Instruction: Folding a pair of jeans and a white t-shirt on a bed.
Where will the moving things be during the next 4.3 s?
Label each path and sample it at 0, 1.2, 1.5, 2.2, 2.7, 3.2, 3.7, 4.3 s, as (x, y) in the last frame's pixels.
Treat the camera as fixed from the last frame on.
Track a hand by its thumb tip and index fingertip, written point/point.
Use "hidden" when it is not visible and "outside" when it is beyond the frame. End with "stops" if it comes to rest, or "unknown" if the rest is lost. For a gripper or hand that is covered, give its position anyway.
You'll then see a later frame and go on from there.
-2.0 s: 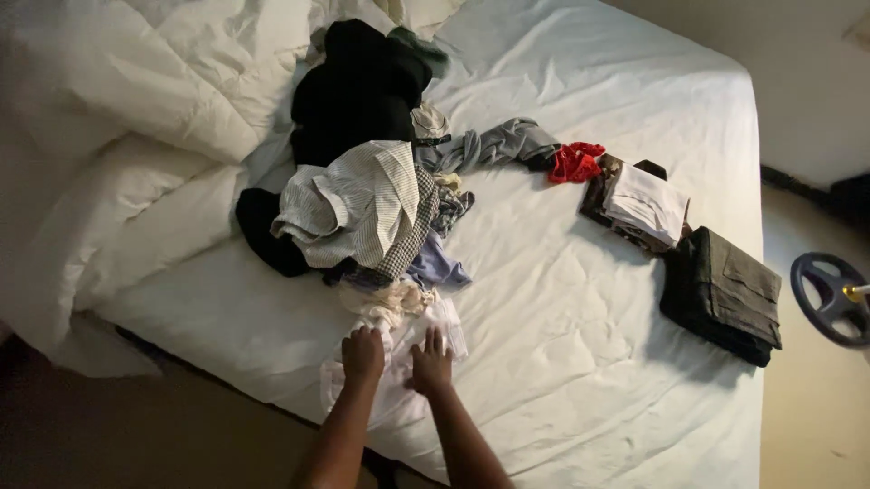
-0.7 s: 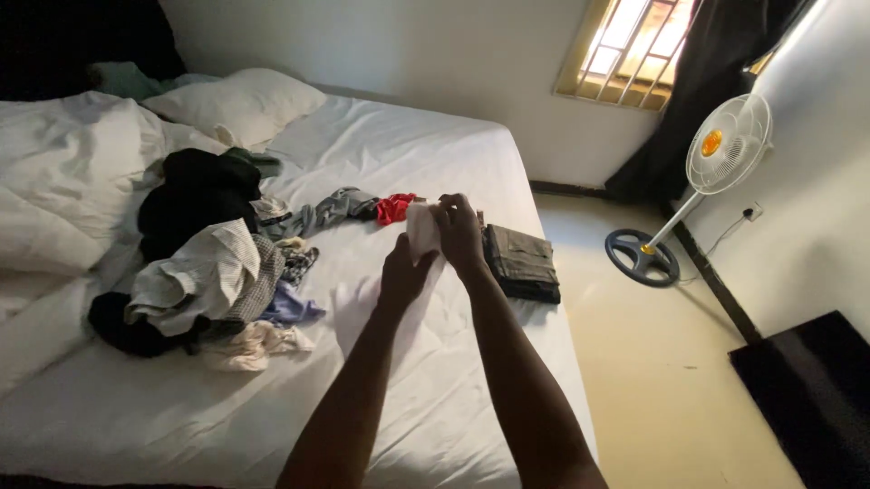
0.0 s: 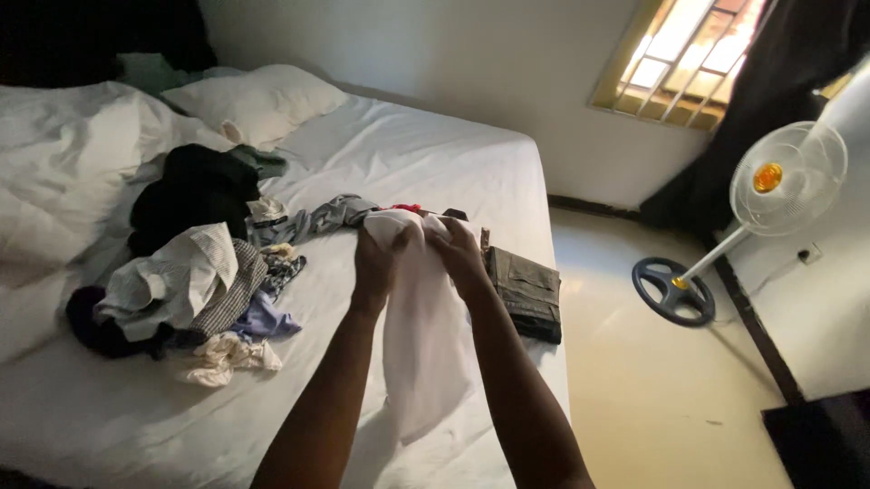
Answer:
white t-shirt with small dark logo: (421, 323) (395, 289) (380, 270) (428, 304) (409, 263) (400, 214) (410, 195) (386, 262)
left hand: (407, 232)/(387, 212) (344, 201)/(349, 201) (316, 191)/(314, 187) (446, 246)/(430, 234) (381, 214)/(381, 209) (388, 147)/(372, 130) (331, 66)/(333, 57) (340, 100)/(338, 102)
right hand: (430, 231)/(427, 222) (441, 251)/(443, 240) (451, 230)/(463, 222) (458, 202)/(471, 189) (459, 207)/(469, 176) (506, 164)/(521, 171) (509, 138)/(514, 143) (510, 171)/(521, 178)

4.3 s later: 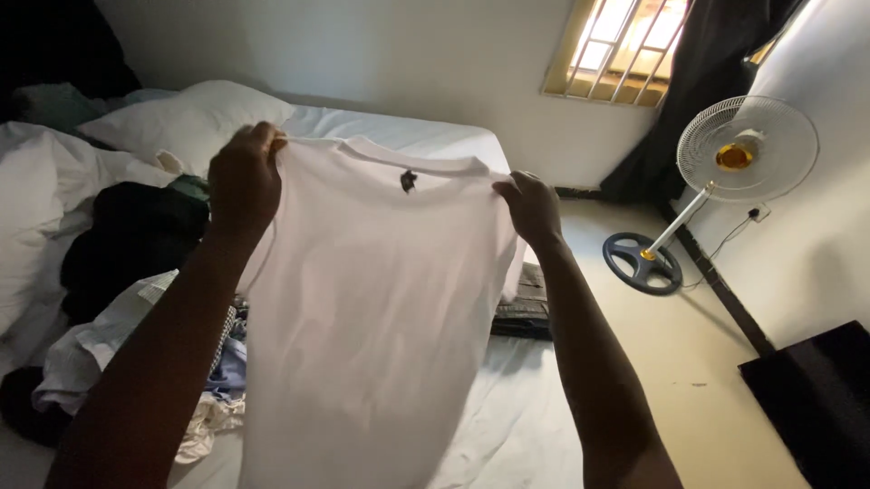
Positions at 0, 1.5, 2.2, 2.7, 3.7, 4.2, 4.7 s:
white t-shirt with small dark logo: (370, 319) (385, 345) (369, 350) (360, 358) (363, 383) (368, 383) (365, 390)
left hand: (280, 136)/(278, 139) (348, 283)/(344, 285) (351, 313)/(342, 293) (293, 317)/(285, 315) (378, 374)/(357, 329) (382, 360)/(359, 331) (382, 359)/(360, 329)
right hand: (494, 186)/(506, 191) (439, 289)/(439, 287) (390, 313)/(402, 295) (393, 312)/(404, 294) (453, 310)/(453, 312) (398, 353)/(408, 336) (414, 361)/(430, 344)

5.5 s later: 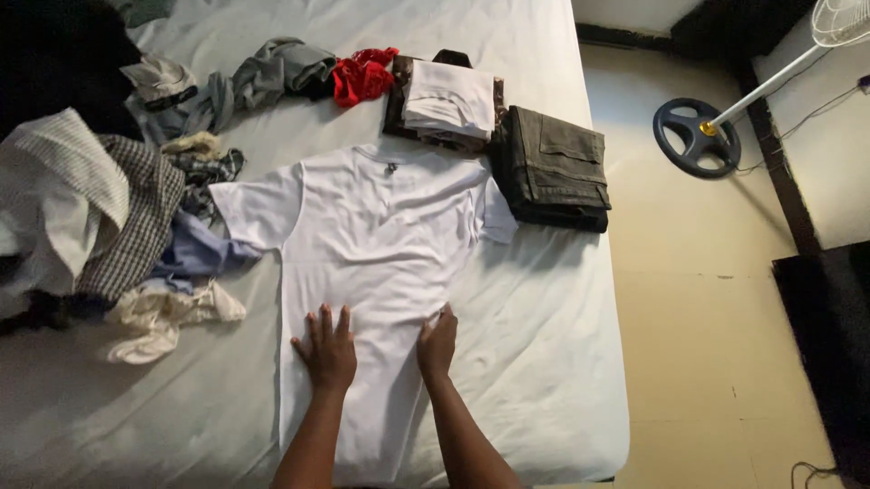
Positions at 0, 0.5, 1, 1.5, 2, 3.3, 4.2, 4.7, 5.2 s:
white t-shirt with small dark logo: (374, 292) (369, 296) (368, 305) (372, 312) (379, 313) (381, 305) (390, 264) (387, 221) (377, 205)
left hand: (351, 335)/(344, 307) (351, 390)/(346, 360) (335, 407)/(334, 377) (301, 410)/(294, 396) (288, 417)/(288, 398) (380, 349)/(354, 321) (355, 248)/(331, 221) (355, 202)/(333, 176) (347, 191)/(323, 167)
right hand: (427, 322)/(446, 303) (391, 367)/(392, 362) (399, 378)/(399, 374) (426, 372)/(426, 369) (475, 406)/(479, 388) (423, 328)/(449, 301) (499, 259)/(503, 254) (445, 202)/(466, 182) (397, 227)/(419, 205)

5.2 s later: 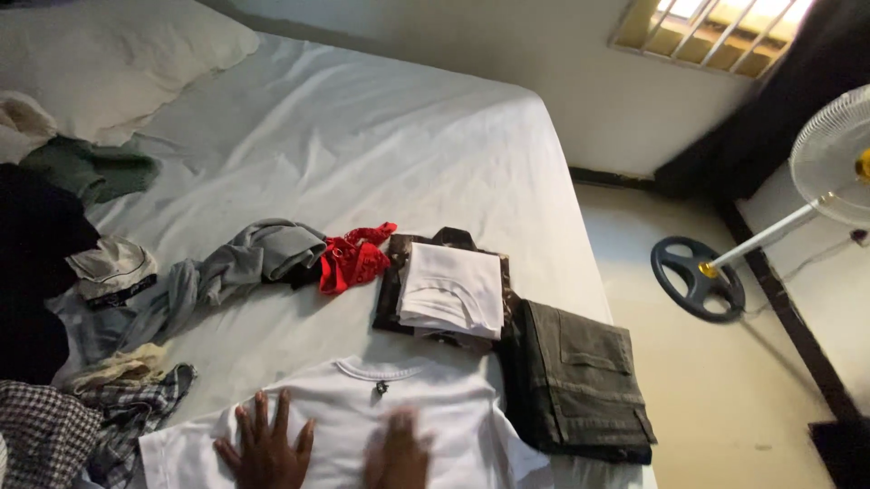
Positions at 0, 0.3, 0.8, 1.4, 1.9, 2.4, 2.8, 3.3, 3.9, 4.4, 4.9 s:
white t-shirt with small dark logo: (351, 437) (349, 455) (376, 462) (349, 458) (349, 475) outside outside outside outside outside outside
left hand: (310, 423)/(280, 392) (312, 424)/(281, 392) (366, 420)/(340, 381) (276, 415)/(250, 382) (197, 435)/(179, 421) (214, 422)/(196, 415) (358, 420)/(352, 407) outside outside outside (391, 425)/(405, 396)
right hand: (377, 464)/(408, 428) (395, 414)/(417, 376) (411, 406)/(431, 370) (413, 402)/(432, 368) (415, 400)/(435, 365) outside outside (430, 465)/(425, 471) (445, 422)/(436, 416) (449, 444)/(452, 431) outside

